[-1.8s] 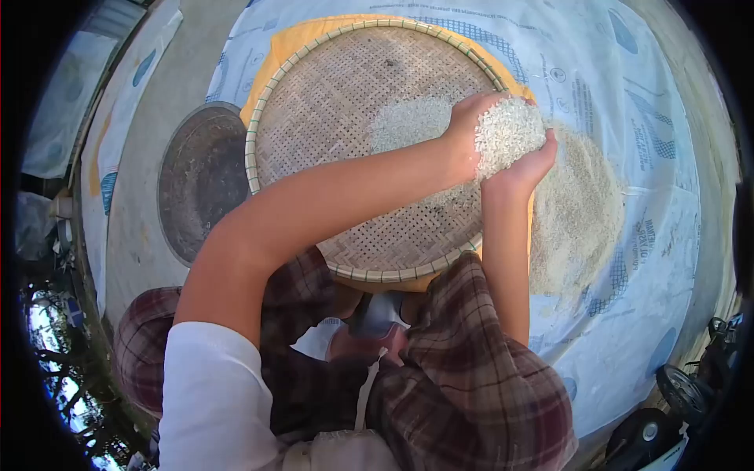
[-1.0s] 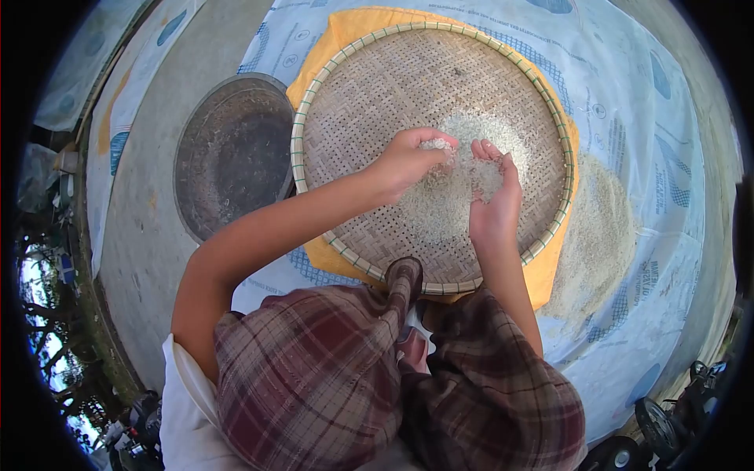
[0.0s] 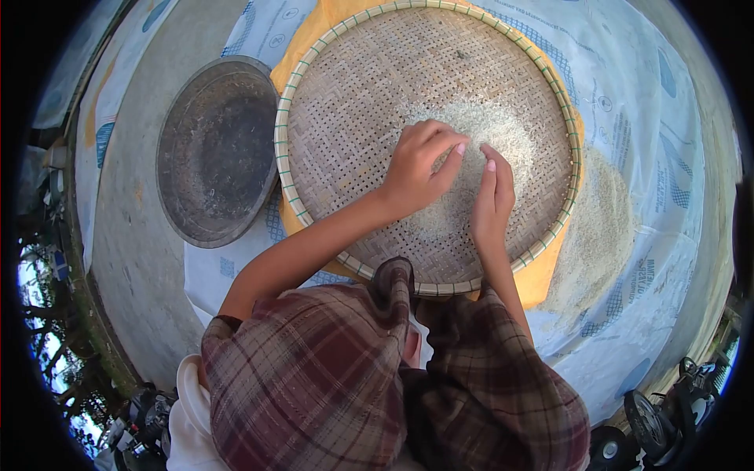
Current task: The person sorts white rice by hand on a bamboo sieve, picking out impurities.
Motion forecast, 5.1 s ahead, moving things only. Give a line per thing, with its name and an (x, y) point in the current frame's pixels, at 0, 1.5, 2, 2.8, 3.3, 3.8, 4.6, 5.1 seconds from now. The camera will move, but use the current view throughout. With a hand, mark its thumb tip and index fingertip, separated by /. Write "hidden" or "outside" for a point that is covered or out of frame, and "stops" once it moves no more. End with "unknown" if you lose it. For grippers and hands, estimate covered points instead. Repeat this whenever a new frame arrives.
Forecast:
round woven bamboo sieve: (428, 146) (404, 137) (434, 143) (433, 135) (436, 138) (440, 139) (413, 133) (444, 154)
batch of white rice: (471, 159) (405, 149) (444, 147) (474, 144) (443, 133) (453, 133) (453, 137) (456, 146)
left hand: (460, 153)/(468, 137) (253, 111)/(247, 105) (279, 114)/(268, 98) (275, 120)/(269, 112) (280, 124)/(269, 116) (285, 118)/(276, 108) (262, 121)/(255, 113) (285, 129)/(275, 121)
right hand: (485, 165)/(484, 146) (523, 220)/(526, 208) (567, 240)/(566, 228) (558, 238)/(562, 230) (566, 235)/(570, 227) (564, 237)/(567, 233) (536, 232)/(541, 228) (575, 237)/(575, 235)

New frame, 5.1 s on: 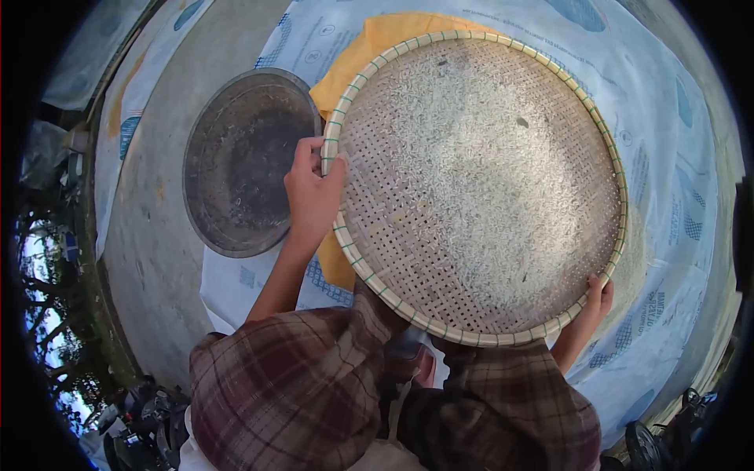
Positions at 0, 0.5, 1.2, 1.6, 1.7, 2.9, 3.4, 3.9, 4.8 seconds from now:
dark grey round basin: (252, 162) (252, 162) (253, 165) (254, 178) (254, 181) (265, 177) stops
left hand: (326, 152)/(316, 142) (338, 164)/(328, 154) (291, 187)/(288, 185) (280, 236)/(274, 244) (280, 236)/(275, 242) (464, 148)/(466, 148) (460, 166)/(464, 163) (466, 187)/(465, 184) (439, 167)/(449, 170)
right hand: (592, 274)/(592, 272) (588, 281)/(590, 275) (570, 274)/(570, 269) (550, 242)/(589, 214) (533, 230)/(566, 193) (485, 202)/(491, 177) (485, 203)/(490, 185) (490, 192)/(493, 182) (504, 182)/(510, 181)

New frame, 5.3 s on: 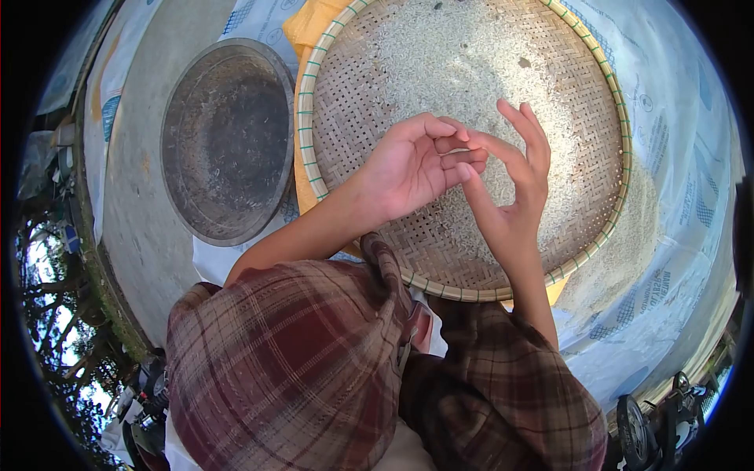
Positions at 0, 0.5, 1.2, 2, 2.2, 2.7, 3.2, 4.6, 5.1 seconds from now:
left hand: (441, 125)/(459, 132) (215, 110)/(228, 106) (436, 147)/(441, 136) (441, 132)/(445, 129) (439, 135)/(444, 133) (446, 149)/(442, 143) (444, 143)/(445, 130) (418, 149)/(423, 140) (422, 152)/(429, 143)
right hand: (465, 168)/(471, 142) (497, 162)/(519, 134) (478, 164)/(483, 154) (481, 164)/(486, 155) (466, 162)/(471, 133) (462, 176)/(465, 146) (449, 183)/(468, 137) (428, 206)/(440, 149) (432, 203)/(451, 151)

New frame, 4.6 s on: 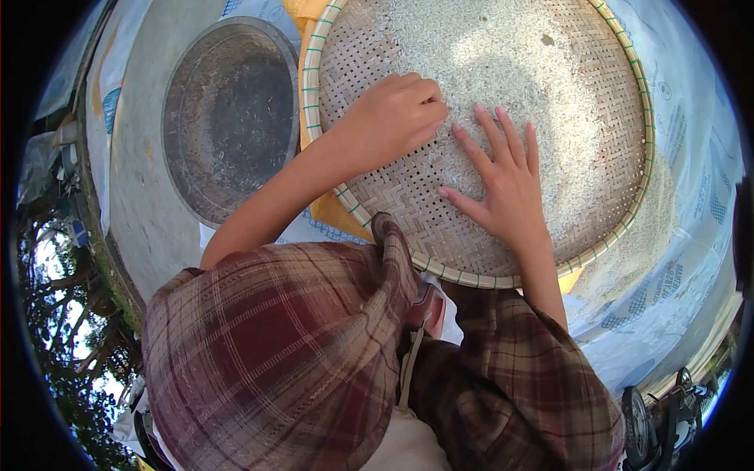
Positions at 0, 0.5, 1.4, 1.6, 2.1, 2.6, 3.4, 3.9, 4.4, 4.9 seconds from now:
left hand: (435, 126)/(440, 116) (439, 129)/(446, 119) (428, 120)/(438, 112) (424, 121)/(433, 114) (435, 146)/(438, 135) (434, 138)/(438, 129) (447, 168)/(451, 158) (453, 188)/(457, 180) (452, 186)/(456, 179) (453, 179)/(451, 171)
right hand: (445, 187)/(458, 126) (449, 184)/(470, 129) (448, 186)/(461, 129) (452, 184)/(471, 128) (446, 186)/(455, 129) (454, 178)/(472, 134) (494, 171)/(502, 148) (482, 183)/(505, 140) (470, 192)/(501, 140) (478, 185)/(499, 140)

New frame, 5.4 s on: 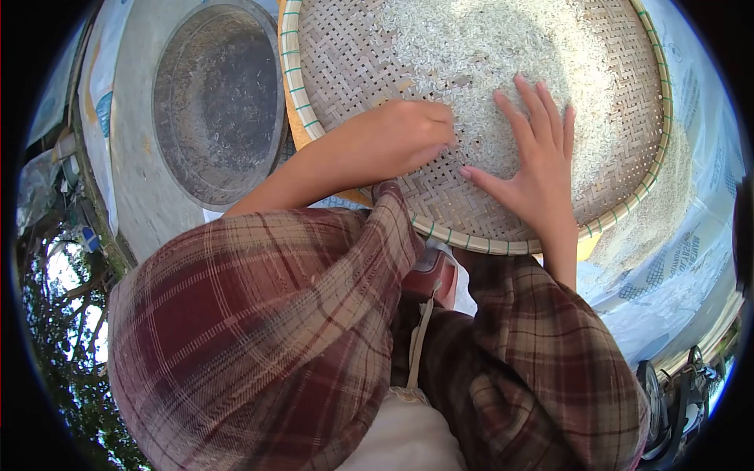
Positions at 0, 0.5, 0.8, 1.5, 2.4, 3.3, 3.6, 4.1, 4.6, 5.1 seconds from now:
left hand: (439, 152)/(454, 143) (420, 163)/(431, 155) (426, 163)/(434, 156) (210, 69)/(214, 63) (471, 153)/(478, 145) (470, 162)/(467, 160) (482, 143)/(502, 145) (318, 43)/(364, 41) (204, 75)/(191, 70) (449, 140)/(460, 131)
right hand: (470, 161)/(499, 94) (478, 162)/(491, 102) (484, 179)/(498, 158) (490, 163)/(495, 162) (512, 181)/(519, 183) (514, 178)/(518, 177) (506, 166)/(511, 163) (581, 136)/(598, 108) (521, 143)/(529, 124) (517, 139)/(517, 129)

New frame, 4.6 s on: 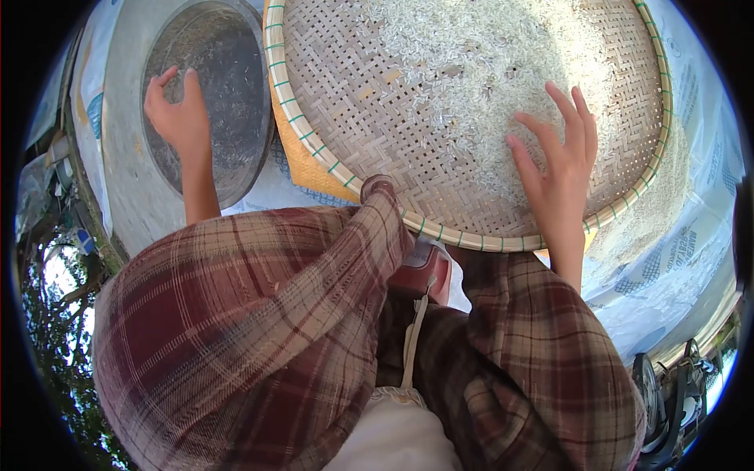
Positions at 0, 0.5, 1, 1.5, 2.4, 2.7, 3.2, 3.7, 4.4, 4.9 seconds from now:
round woven bamboo sieve: (468, 80) (468, 80) (468, 80) (468, 80) (468, 80) (468, 80) (468, 80) (468, 80) (468, 80) (451, 35)
batch of white rice: (497, 68) (497, 68) (497, 68) (497, 68) (497, 68) (497, 68) (497, 68) (497, 68) (497, 68) (462, 4)
left hand: (188, 74)/(176, 70) (440, 133)/(450, 125) (447, 116)/(457, 108) (441, 145)/(454, 135) (445, 60)/(458, 65) (229, 58)/(234, 56) outside (469, 43)/(486, 1) (278, 6)/outside (245, 24)/(237, 23)
right hand: (515, 136)/(523, 117) (511, 132)/(511, 122) (522, 132)/(522, 125) (533, 129)/(535, 121) (496, 124)/(521, 84) (547, 121)/(586, 95) (527, 120)/(568, 87) (530, 24)/outside (643, 182)/(667, 178) (623, 171)/(629, 164)

